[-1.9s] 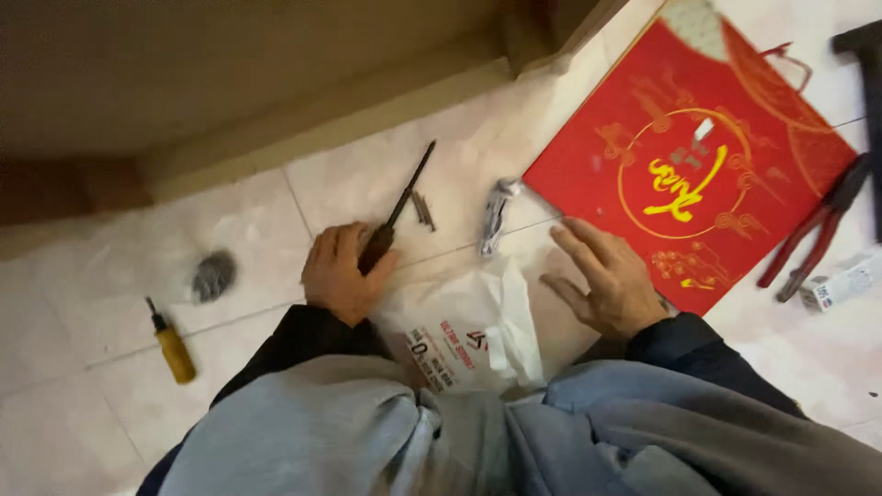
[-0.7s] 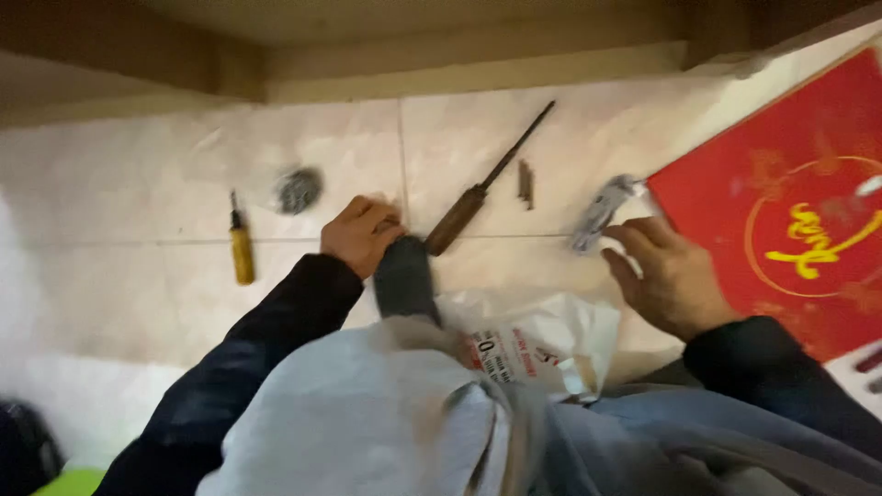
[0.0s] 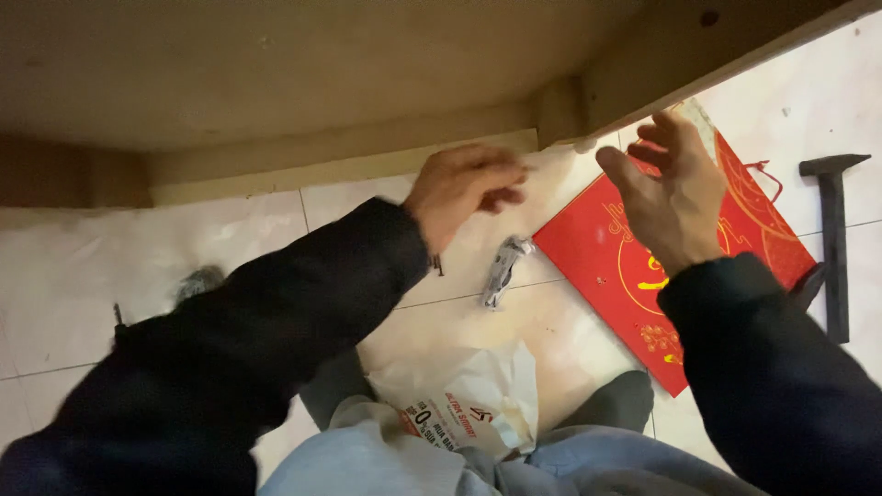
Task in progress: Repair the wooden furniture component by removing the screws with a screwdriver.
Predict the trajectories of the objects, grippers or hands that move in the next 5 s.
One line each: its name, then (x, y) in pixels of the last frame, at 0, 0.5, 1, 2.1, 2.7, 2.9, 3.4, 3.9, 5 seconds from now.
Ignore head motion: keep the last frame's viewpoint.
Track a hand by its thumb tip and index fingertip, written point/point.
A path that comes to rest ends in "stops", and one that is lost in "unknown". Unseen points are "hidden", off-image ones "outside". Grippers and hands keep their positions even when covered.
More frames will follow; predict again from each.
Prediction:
left hand: (519, 168)/(518, 164) (562, 108)/(571, 109) (566, 101)/(576, 101) (595, 110)/(599, 101) (591, 96)/(594, 108) (591, 106)/(585, 125) (582, 103)/(587, 113) (588, 92)/(582, 123) (580, 116)/(570, 123)
right hand: (598, 149)/(651, 117) (592, 133)/(596, 117) (590, 136)/(596, 128) (589, 133)/(586, 132) (592, 137)/(588, 122) (588, 136)/(587, 127) (590, 136)/(588, 137) stops

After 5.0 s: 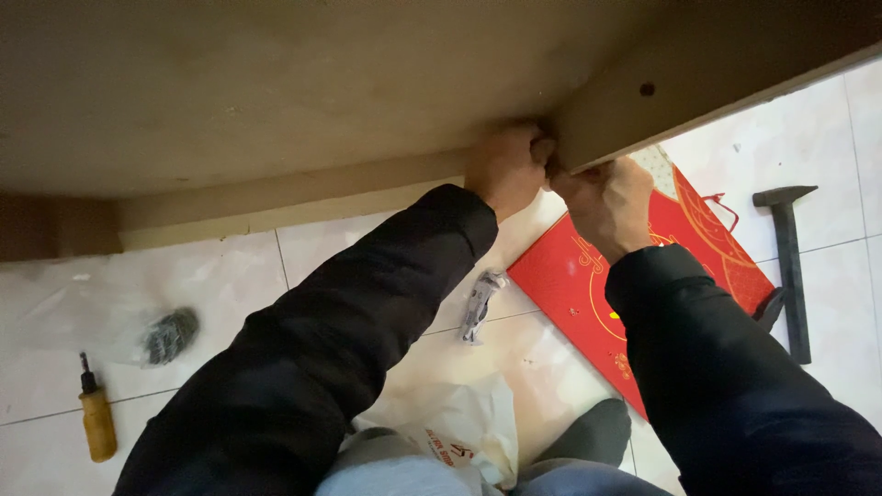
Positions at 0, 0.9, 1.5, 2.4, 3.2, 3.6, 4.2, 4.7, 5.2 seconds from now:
long screwdriver with brown wooden handle: hidden (370, 301) (395, 286) (452, 204) (450, 202) (450, 203) (449, 202) (446, 179) (445, 174)
left hand: (546, 159)/(537, 166) (366, 304)/(322, 282) (375, 323)/(362, 298) (418, 232)/(418, 215) (414, 231)/(418, 215) (415, 229)/(419, 213) (414, 221)/(421, 221) (410, 198)/(407, 183) (417, 187)/(396, 194)

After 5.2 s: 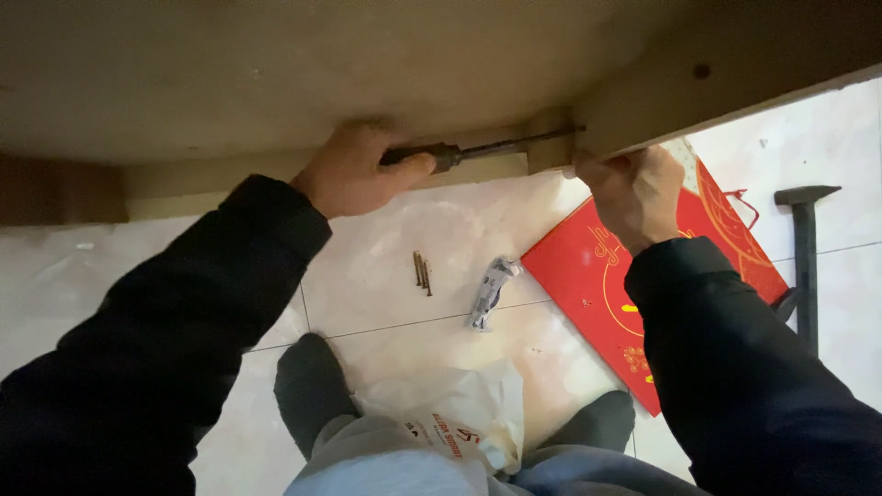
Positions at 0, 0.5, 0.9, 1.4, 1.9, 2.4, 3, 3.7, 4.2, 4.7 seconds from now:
left hand: (438, 165)/(415, 172) (435, 174)/(429, 141) (425, 178)/(418, 165) (435, 185)/(420, 192) (440, 174)/(425, 147) (429, 177)/(425, 138) (447, 164)/(418, 164) (438, 171)/(424, 145) (439, 162)/(415, 170) (444, 158)/(424, 156)

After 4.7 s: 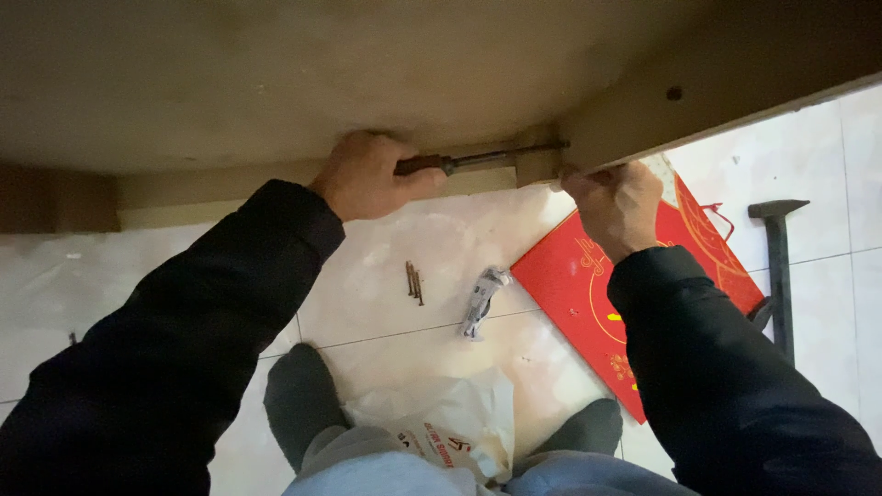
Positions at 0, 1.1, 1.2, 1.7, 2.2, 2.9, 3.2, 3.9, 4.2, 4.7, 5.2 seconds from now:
left hand: (438, 171)/(420, 169) (445, 178)/(431, 151) (436, 174)/(432, 157) (432, 186)/(416, 176) (434, 175)/(401, 198) (435, 184)/(386, 190) (438, 183)/(394, 172) (447, 191)/(420, 165) (442, 187)/(422, 196) (442, 189)/(401, 172) (450, 189)/(402, 176)
right hand: (565, 176)/(571, 169) (571, 179)/(576, 171) (568, 176)/(573, 171) (571, 177)/(575, 166) (570, 173)/(570, 168) (595, 160)/(600, 148) (582, 159)/(599, 147) (588, 162)/(608, 152) (581, 164)/(602, 146) (595, 146)/(590, 149) (593, 157)/(597, 155)

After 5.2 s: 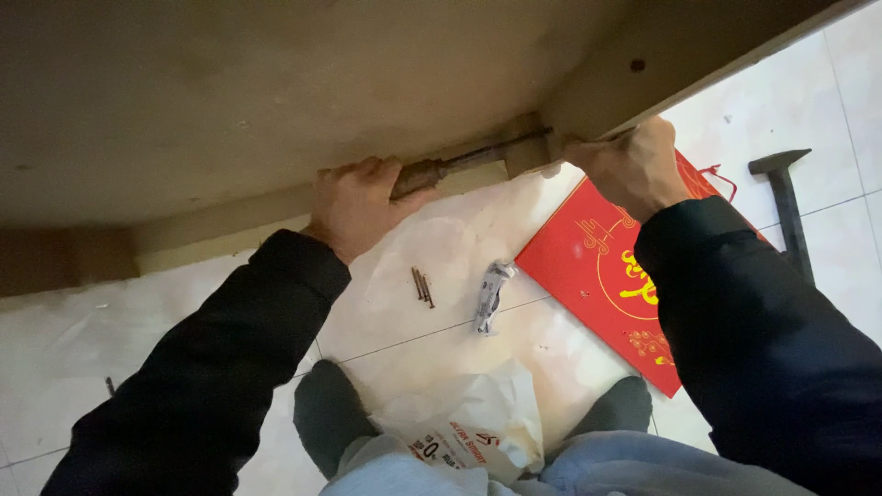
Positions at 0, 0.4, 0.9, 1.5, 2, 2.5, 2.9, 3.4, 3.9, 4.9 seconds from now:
left hand: (439, 192)/(392, 186) (439, 174)/(411, 201) (439, 186)/(406, 201) (441, 181)/(394, 189) (436, 181)/(396, 175) (434, 191)/(419, 189) (431, 179)/(405, 166) (425, 176)/(408, 194) (430, 180)/(380, 198) (440, 180)/(385, 194)

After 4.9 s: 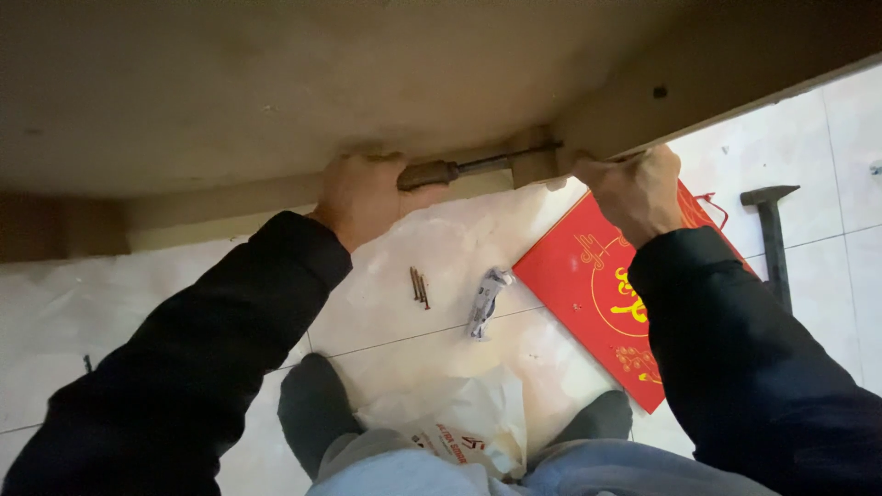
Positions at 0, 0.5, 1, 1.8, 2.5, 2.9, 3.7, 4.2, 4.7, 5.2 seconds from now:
long screwdriver with brown wooden handle: (466, 167) (465, 166) (466, 168) (463, 166) (449, 183) (477, 161) (558, 98) (553, 98) (543, 89) (548, 93)
left hand: (449, 184)/(391, 192) (456, 185)/(399, 196) (448, 183)/(397, 201) (448, 192)/(408, 173) (430, 212)/(399, 221) (439, 207)/(424, 206) (500, 159)/(435, 177) (507, 148)/(413, 184) (503, 140)/(470, 176) (506, 142)/(476, 181)
right hand: (585, 161)/(589, 152) (580, 158)/(585, 158) (580, 164)/(584, 160) (589, 167)/(586, 157) (578, 162)/(583, 143) (865, 38)/outside (839, 66)/(881, 61) (782, 81)/(826, 39) (786, 72)/(829, 46) (789, 70)/(832, 37)

